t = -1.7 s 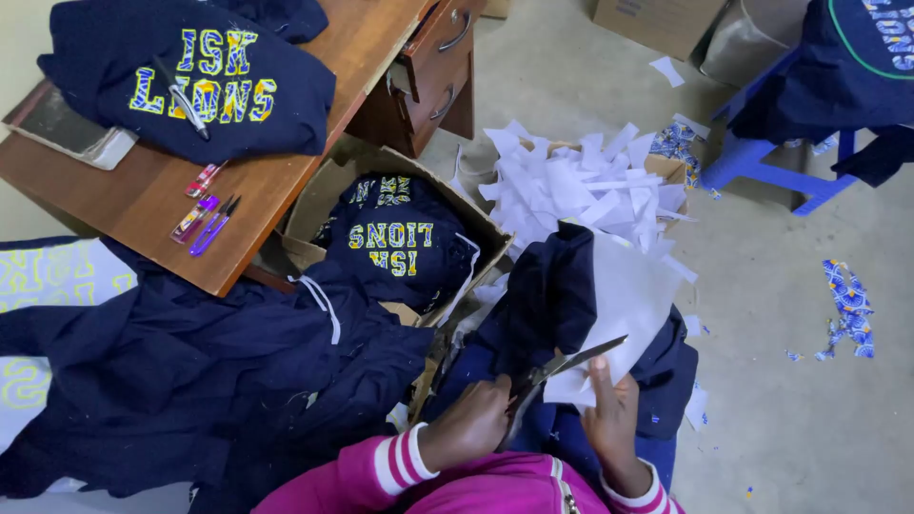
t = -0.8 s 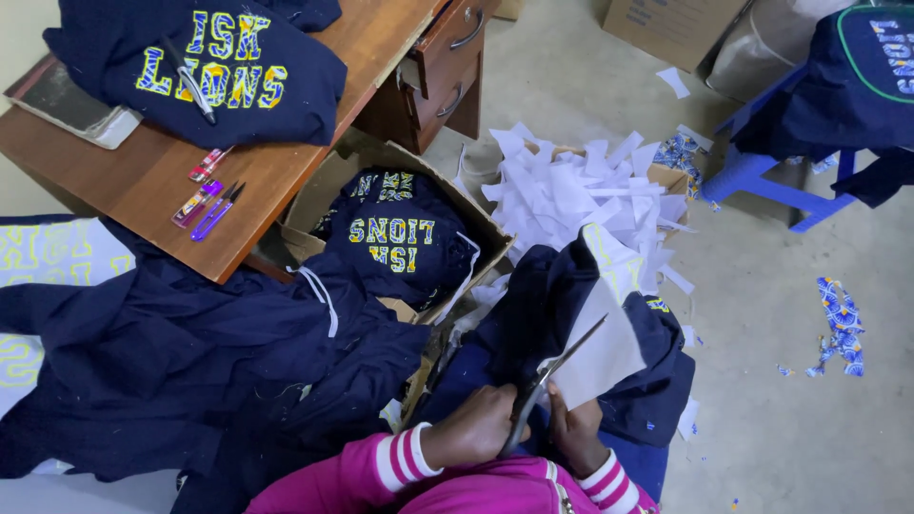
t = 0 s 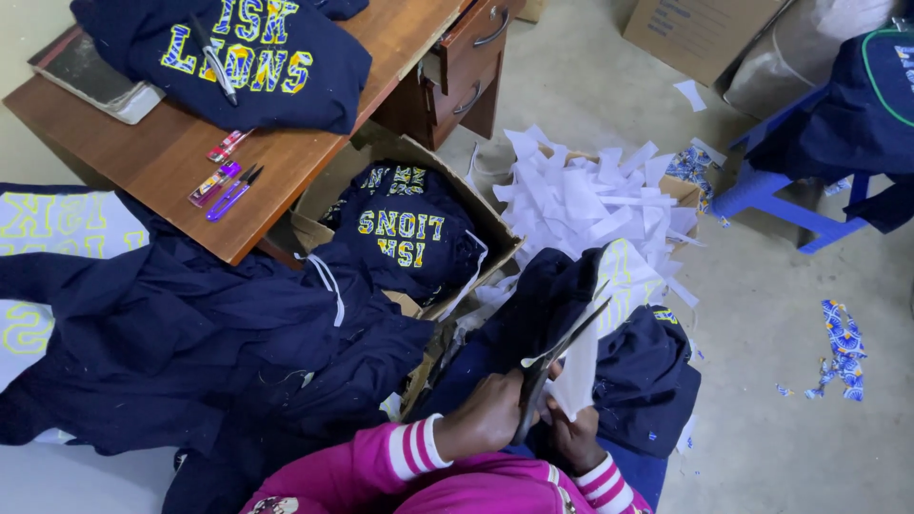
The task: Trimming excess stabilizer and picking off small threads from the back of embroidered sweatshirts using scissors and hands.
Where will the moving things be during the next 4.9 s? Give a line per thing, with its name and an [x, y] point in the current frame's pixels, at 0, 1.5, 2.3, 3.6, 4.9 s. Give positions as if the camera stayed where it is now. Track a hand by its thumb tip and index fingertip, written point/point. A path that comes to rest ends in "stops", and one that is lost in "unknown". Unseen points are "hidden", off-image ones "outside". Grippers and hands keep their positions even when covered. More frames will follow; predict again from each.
large dark-handled scissors: [547, 360] outside [505, 310] [549, 335] [536, 324]
navy embroidered sweatshirt with white backing: [607, 343] [599, 360] [599, 360] [614, 374] [604, 372]
white stabilizer offcuts: [574, 378] [675, 389] [627, 254] hidden hidden
left hand: [538, 412]/[543, 400] outside [518, 346]/[503, 342] [573, 399]/[580, 346] [551, 364]/[557, 364]
right hand: [551, 405]/[544, 387] [668, 389]/[662, 371] [640, 228]/[642, 244] [644, 348]/[628, 332] [687, 414]/[662, 399]

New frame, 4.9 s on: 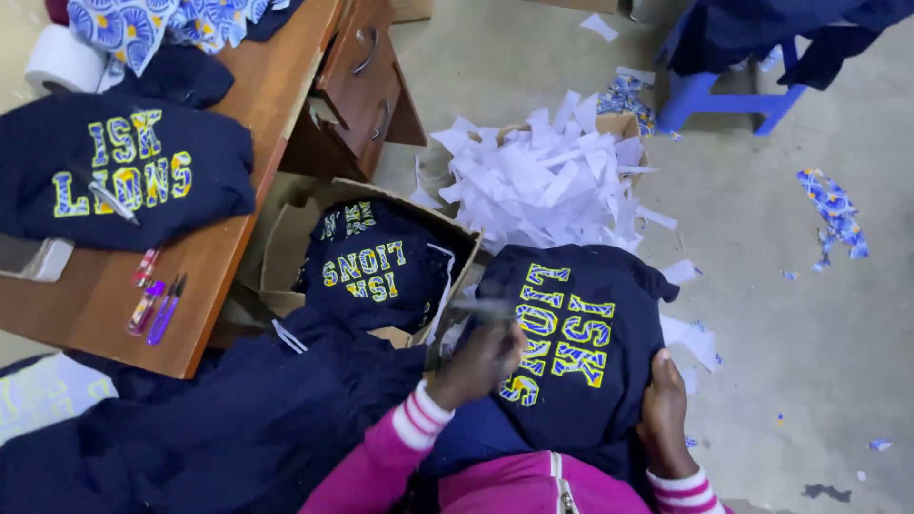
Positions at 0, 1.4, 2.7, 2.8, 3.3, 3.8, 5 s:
large dark-handled scissors: [493, 317] [435, 313] [457, 246] [421, 229] [497, 254] [562, 290] [113, 244]
navy embroidered sweatshirt with white backing: [574, 340] [577, 357] [579, 361] [574, 361] [575, 357] [603, 354] hidden
left hand: [518, 351]/[524, 349] [451, 325]/[444, 309] [475, 249]/[471, 241] [482, 258]/[474, 261] [495, 261]/[494, 252] [558, 300]/[552, 298] [134, 295]/[110, 284]
right hand: [666, 354]/[644, 344] [663, 372]/[644, 373] [645, 385]/[636, 383] [643, 384]/[637, 384] [627, 380]/[626, 383] [697, 362]/[668, 361] unknown

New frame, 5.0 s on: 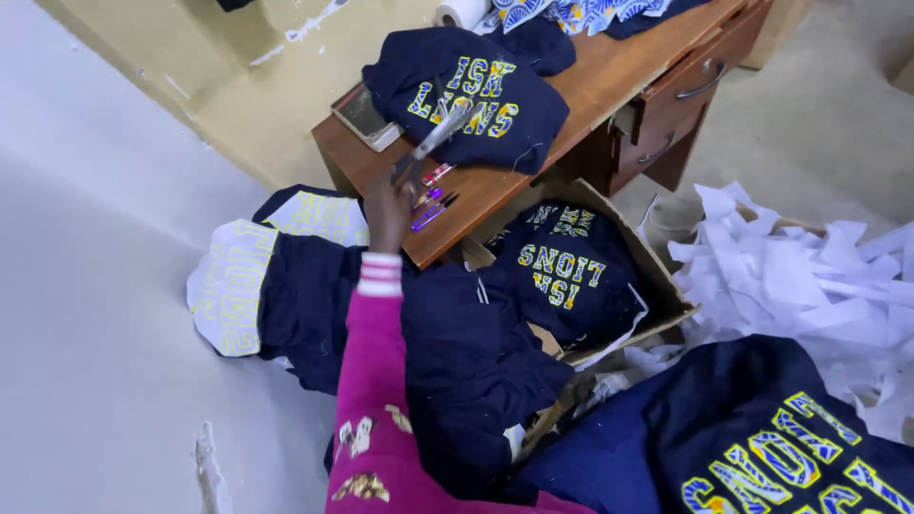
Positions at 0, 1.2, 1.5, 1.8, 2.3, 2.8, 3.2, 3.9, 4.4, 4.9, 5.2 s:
large dark-handled scissors: [426, 148] [438, 163] stops
navy embroidered sweatshirt with white backing: hidden [757, 477] [763, 482] [796, 477] [819, 503] [824, 511] [824, 510] [827, 508] [827, 512] [822, 501] [832, 501]
purple thread snips: [433, 213] [453, 213] [463, 236] [725, 430] [870, 495] [861, 501] [858, 496] outside outside outside outside
left hand: [406, 191]/[397, 176] [444, 239]/[438, 221] [443, 244]/[444, 245] [686, 422]/[722, 407] [806, 497]/[859, 478] [809, 499]/[865, 489] [801, 496]/[858, 486] [802, 513]/[863, 509] [795, 510]/[855, 512] outside outside

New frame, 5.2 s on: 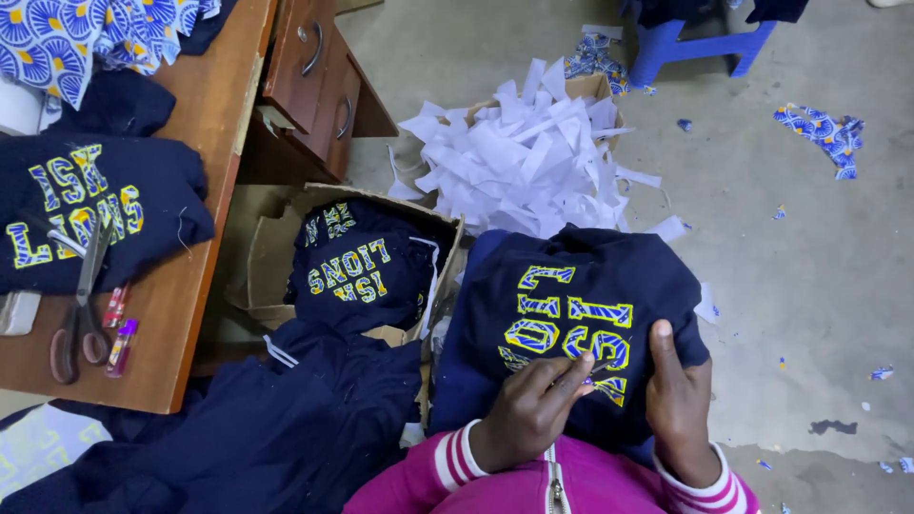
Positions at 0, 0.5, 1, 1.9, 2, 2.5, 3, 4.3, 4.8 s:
purple thread snips: [588, 377] [595, 368] [548, 347] [562, 357] [562, 357] [569, 371] [571, 368] [558, 349] [556, 351]
left hand: [586, 387]/[592, 354] [582, 379]/[590, 345] [553, 355]/[560, 323] [555, 367]/[563, 340] [552, 366]/[565, 342] [568, 381]/[579, 356] [573, 382]/[587, 365] [552, 359]/[562, 332] [552, 363]/[557, 334]
right hand: [663, 324]/[639, 306] [669, 326]/[653, 300] [637, 341]/[627, 318] [642, 364]/[639, 342] [643, 365]/[642, 340] [631, 345]/[626, 316] [616, 345]/[608, 332] [630, 355]/[624, 316] [614, 365]/[612, 330]

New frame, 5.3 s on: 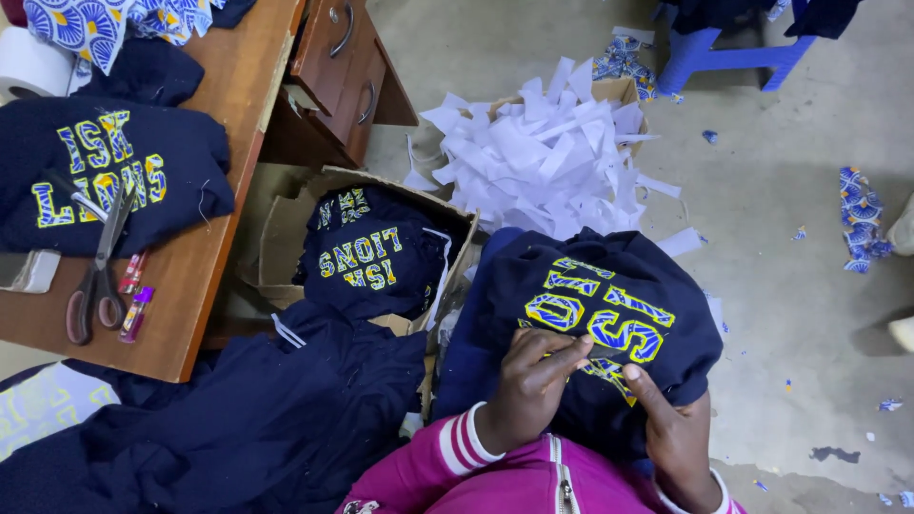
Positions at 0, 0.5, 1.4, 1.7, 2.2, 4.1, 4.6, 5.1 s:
navy embroidered sweatshirt with white backing: [600, 328] [599, 331] [593, 341] [621, 353] [620, 353] [601, 356] [607, 341] [610, 331]
purple thread snips: [583, 354] [585, 360] [556, 363] [543, 360] [551, 353] [540, 358] [510, 351] [186, 298]
left hand: [581, 362]/[591, 340] [585, 367]/[590, 342] [555, 367]/[571, 344] [551, 370]/[553, 342] [548, 363]/[553, 337] [539, 367]/[541, 340] [518, 355]/[517, 328] [201, 296]/[192, 287]
right hand: [630, 373]/[634, 343] [635, 383]/[635, 340] [611, 373]/[593, 362] [657, 399]/[635, 348] [656, 405]/[655, 354] [374, 125]/[425, 99] unknown

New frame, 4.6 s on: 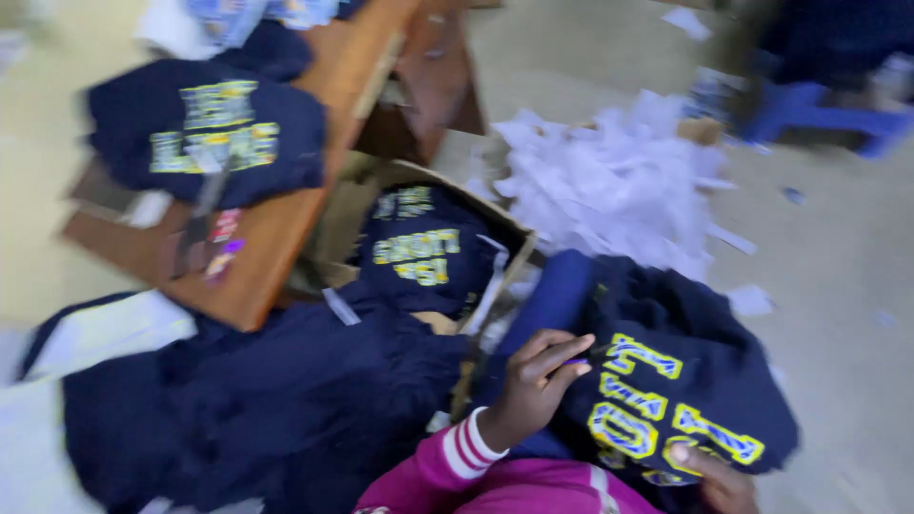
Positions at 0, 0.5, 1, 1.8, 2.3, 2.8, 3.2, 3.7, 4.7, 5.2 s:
navy embroidered sweatshirt with white backing: [673, 370] [671, 362] [645, 334] [593, 345] [599, 350] [662, 350] [714, 365] [666, 360] [630, 370] [623, 362]
purple thread snips: [580, 358] [278, 248] [261, 243] stops
left hand: [581, 364]/[586, 338] [288, 249]/[281, 239] [648, 424]/[630, 312] [567, 356]/[581, 303] [562, 338]/[583, 323] [579, 339]/[589, 298] [630, 408]/[636, 402] [609, 376]/[619, 358] [591, 318]/[583, 319] [586, 308]/[583, 313]

